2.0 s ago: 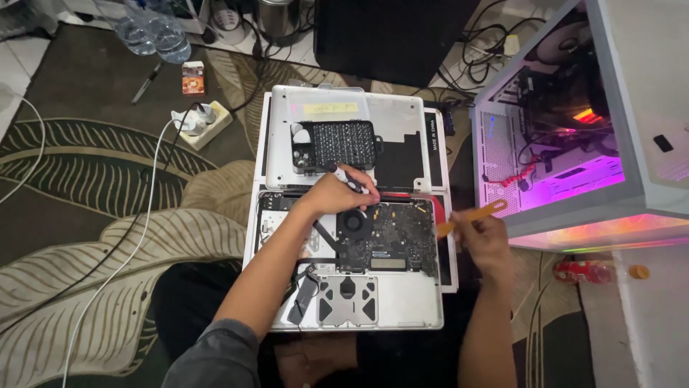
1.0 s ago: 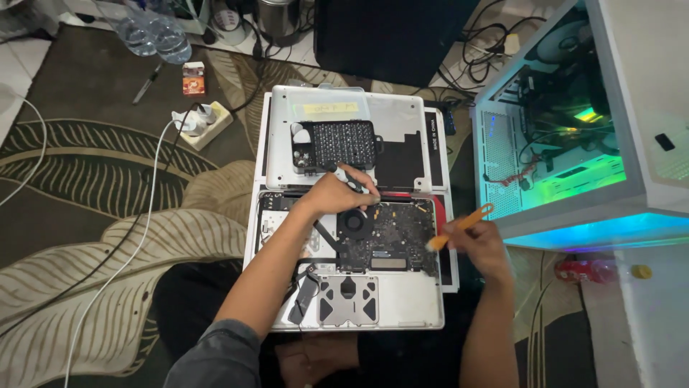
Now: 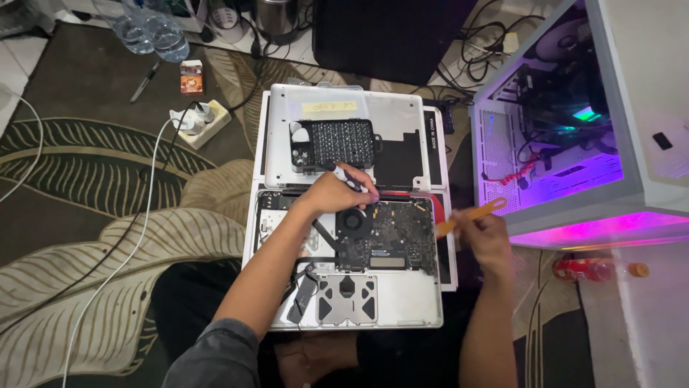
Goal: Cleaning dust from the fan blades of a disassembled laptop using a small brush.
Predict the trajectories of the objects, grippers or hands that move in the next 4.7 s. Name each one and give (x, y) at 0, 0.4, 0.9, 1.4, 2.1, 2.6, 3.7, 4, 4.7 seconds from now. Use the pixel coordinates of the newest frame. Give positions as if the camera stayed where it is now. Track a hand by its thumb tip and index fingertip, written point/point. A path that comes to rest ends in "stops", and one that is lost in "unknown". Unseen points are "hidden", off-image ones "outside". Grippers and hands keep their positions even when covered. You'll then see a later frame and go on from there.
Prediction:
small orange brush: (470, 216) (462, 222) (462, 218) (453, 225) (452, 219) (462, 217) (447, 221) stops
right hand: (457, 210)/(453, 224) (451, 220)/(448, 227) (449, 215)/(446, 230) (437, 226)/(435, 237) (440, 220)/(436, 230) (446, 213)/(443, 226) (428, 223)/(429, 235) (430, 225)/(434, 245) (431, 224)/(434, 242)

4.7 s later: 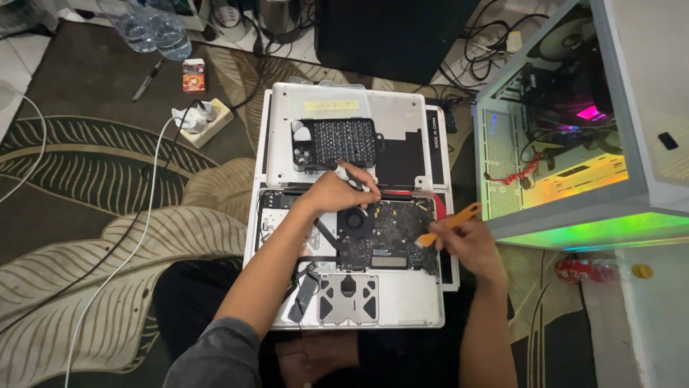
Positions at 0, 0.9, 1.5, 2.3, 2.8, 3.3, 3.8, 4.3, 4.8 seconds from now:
small orange brush: (449, 224) (468, 206) (451, 212) (444, 211) (464, 199) (450, 204) (444, 207) (463, 193) (452, 201)
right hand: (432, 224)/(435, 242) (450, 201)/(444, 223) (440, 208)/(435, 224) (428, 209)/(428, 231) (448, 196)/(445, 220) (435, 200)/(432, 224) (428, 204)/(428, 228) (450, 189)/(445, 214) (434, 198)/(436, 226)

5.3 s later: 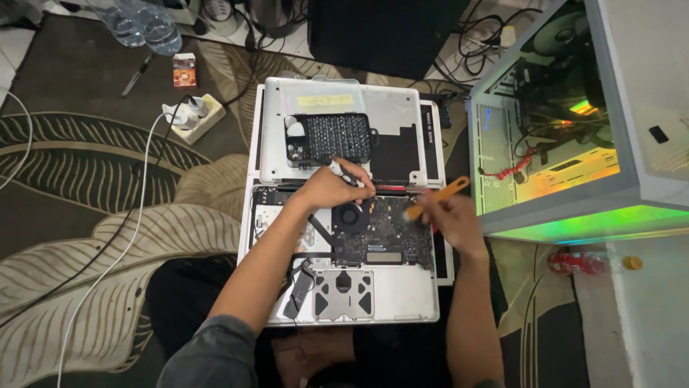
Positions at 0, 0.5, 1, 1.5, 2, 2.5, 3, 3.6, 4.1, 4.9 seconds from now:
small orange brush: (438, 197) (455, 179) (432, 190) (440, 177) (434, 181) (412, 208) (419, 208) (412, 218) (421, 217) (404, 219)
right hand: (426, 198)/(425, 223) (440, 176)/(437, 201) (415, 188)/(419, 213) (427, 171)/(423, 194) (418, 177)/(415, 190) (393, 203)/(392, 198) (406, 204)/(399, 213) (397, 218)/(396, 234) (406, 215)/(399, 225) (388, 220)/(390, 232)

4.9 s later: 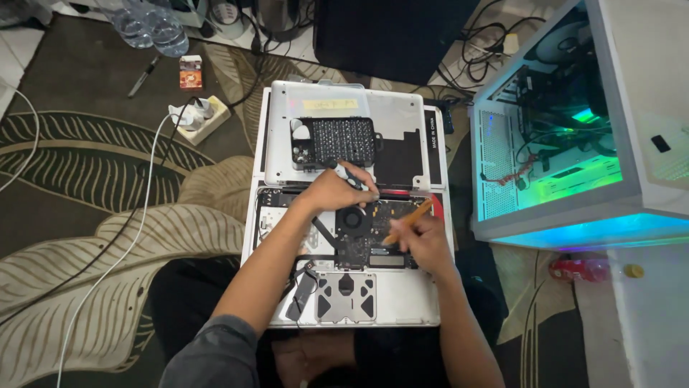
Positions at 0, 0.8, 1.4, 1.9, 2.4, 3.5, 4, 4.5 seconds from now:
small orange brush: (408, 222) (410, 220) (429, 209) (404, 216) (410, 206) (402, 206) (393, 229) (390, 203)
white and black screwdriver: (348, 176) (347, 177) (348, 177) (345, 177) (348, 178) (308, 205) (303, 218) (299, 190)
left hand: (372, 202)/(375, 196) (373, 202)/(376, 195) (372, 201)/(374, 194) (372, 203)/(373, 196) (372, 204)/(374, 199) (339, 219)/(342, 215) (335, 224)/(336, 225) (328, 200)/(331, 201)
right hand: (392, 222)/(393, 235) (397, 220)/(398, 240) (412, 208)/(405, 222) (383, 219)/(390, 241) (396, 203)/(394, 222) (385, 204)/(392, 230) (377, 232)/(375, 237) (371, 204)/(368, 204)

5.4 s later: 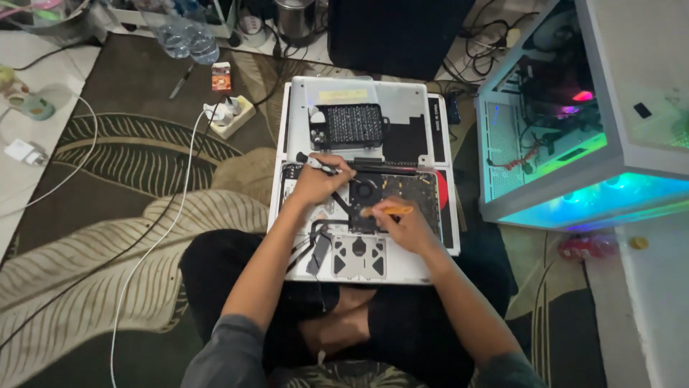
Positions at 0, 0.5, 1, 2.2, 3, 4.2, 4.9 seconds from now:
small orange brush: (388, 211) (389, 237) (398, 228) (409, 222) (418, 219) stops
white and black screwdriver: (321, 166) (346, 178) stops
left hand: (348, 175)/(350, 177) (376, 194)/(375, 198) (376, 196)/(376, 198) stops
right hand: (373, 212)/(373, 218) (374, 238)/(376, 248) (385, 228)/(385, 243) (393, 221)/(395, 237) (398, 216)/(394, 227) (407, 214)/(404, 229) (411, 215)/(407, 231)

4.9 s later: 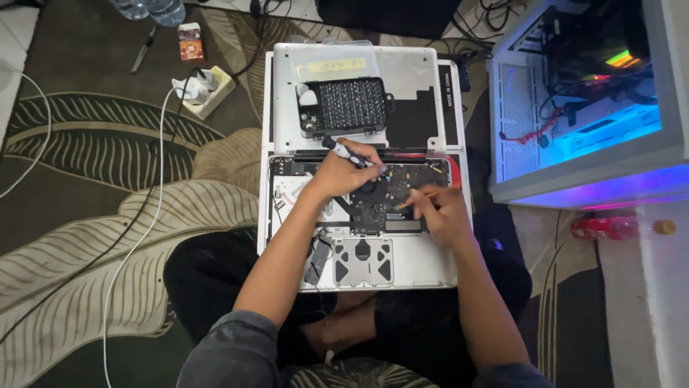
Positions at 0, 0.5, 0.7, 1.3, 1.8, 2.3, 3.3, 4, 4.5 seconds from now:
small orange brush: (423, 197) (423, 193) (424, 194) (428, 188) (427, 186) (427, 186) (424, 188) (427, 180) (432, 177)
right hand: (414, 192)/(410, 209) (413, 187)/(408, 204) (411, 190)/(408, 206) (414, 181)/(408, 196) (413, 181)/(404, 193) (414, 180)/(405, 191) (411, 183)/(407, 201) (417, 172)/(411, 190) (421, 171)/(416, 192)

